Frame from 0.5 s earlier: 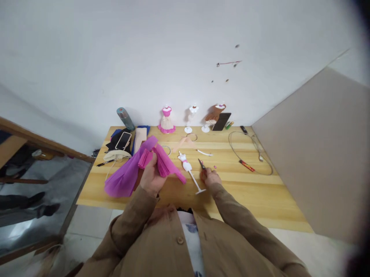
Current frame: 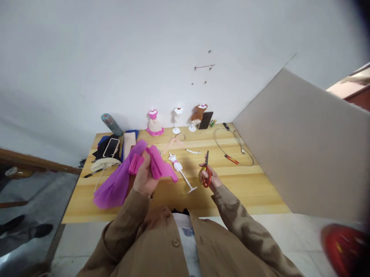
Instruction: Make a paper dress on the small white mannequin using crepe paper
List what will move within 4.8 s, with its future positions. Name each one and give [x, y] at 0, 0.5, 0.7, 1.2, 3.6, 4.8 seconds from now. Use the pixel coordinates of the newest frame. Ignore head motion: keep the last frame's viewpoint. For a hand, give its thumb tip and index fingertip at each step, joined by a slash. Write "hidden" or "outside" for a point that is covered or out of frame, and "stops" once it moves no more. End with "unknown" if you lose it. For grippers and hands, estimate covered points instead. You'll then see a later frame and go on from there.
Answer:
pleated pink crepe paper: [158, 164] [168, 169] [167, 164] [172, 162] [172, 165] [172, 166]
red and yellow scissors: [206, 172] [192, 173] [187, 185] [187, 194] [184, 191] [177, 193]
left hand: [152, 153]/[153, 150] [164, 159]/[166, 157] [158, 153]/[160, 147] [165, 151]/[166, 145] [165, 157]/[170, 153] [166, 157]/[169, 155]
right hand: [198, 169]/[198, 166] [182, 174]/[186, 164] [188, 190]/[185, 183] [188, 201]/[181, 193] [186, 199]/[178, 191] [182, 200]/[175, 193]

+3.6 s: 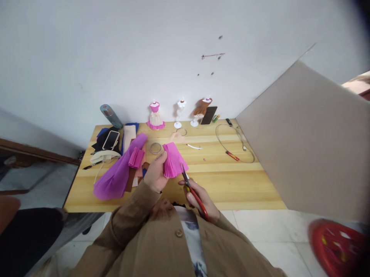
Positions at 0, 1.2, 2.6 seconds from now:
left hand: [167, 151]/[172, 147] [167, 151]/[171, 149] [172, 151]/[173, 156]

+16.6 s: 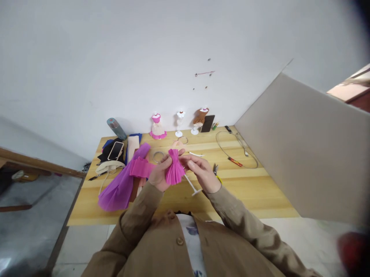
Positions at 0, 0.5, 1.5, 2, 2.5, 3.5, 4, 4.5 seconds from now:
pleated pink crepe paper: [175, 168] [186, 172] [172, 177] [155, 189] [160, 180] [171, 159] [175, 161] [179, 168]
small white mannequin: [188, 181] [188, 181] [188, 181] [190, 161] [183, 171] [181, 163] [186, 178] [189, 190]
left hand: [174, 156]/[177, 153] [184, 162]/[186, 167] [174, 176]/[171, 175] [155, 183]/[153, 183] unknown
right hand: [186, 162]/[179, 161] [183, 171]/[189, 174] [185, 174]/[185, 176] [188, 180]/[190, 178] [183, 188]/[184, 185] [179, 187]/[180, 190] [182, 182]/[182, 179] unknown

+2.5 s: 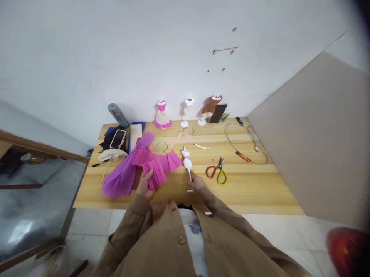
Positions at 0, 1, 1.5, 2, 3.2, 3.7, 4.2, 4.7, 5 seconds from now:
pleated pink crepe paper: [163, 172] [177, 151] [181, 154] [186, 162] [184, 163] [184, 163] [184, 166] [176, 166] [178, 167]
small white mannequin: [188, 164] [187, 157] [191, 172] [194, 184] [194, 184] [194, 184] [194, 184] [190, 165] [193, 164]
right hand: [185, 179]/[187, 176] [182, 180]/[184, 183] [185, 173]/[185, 170] unknown

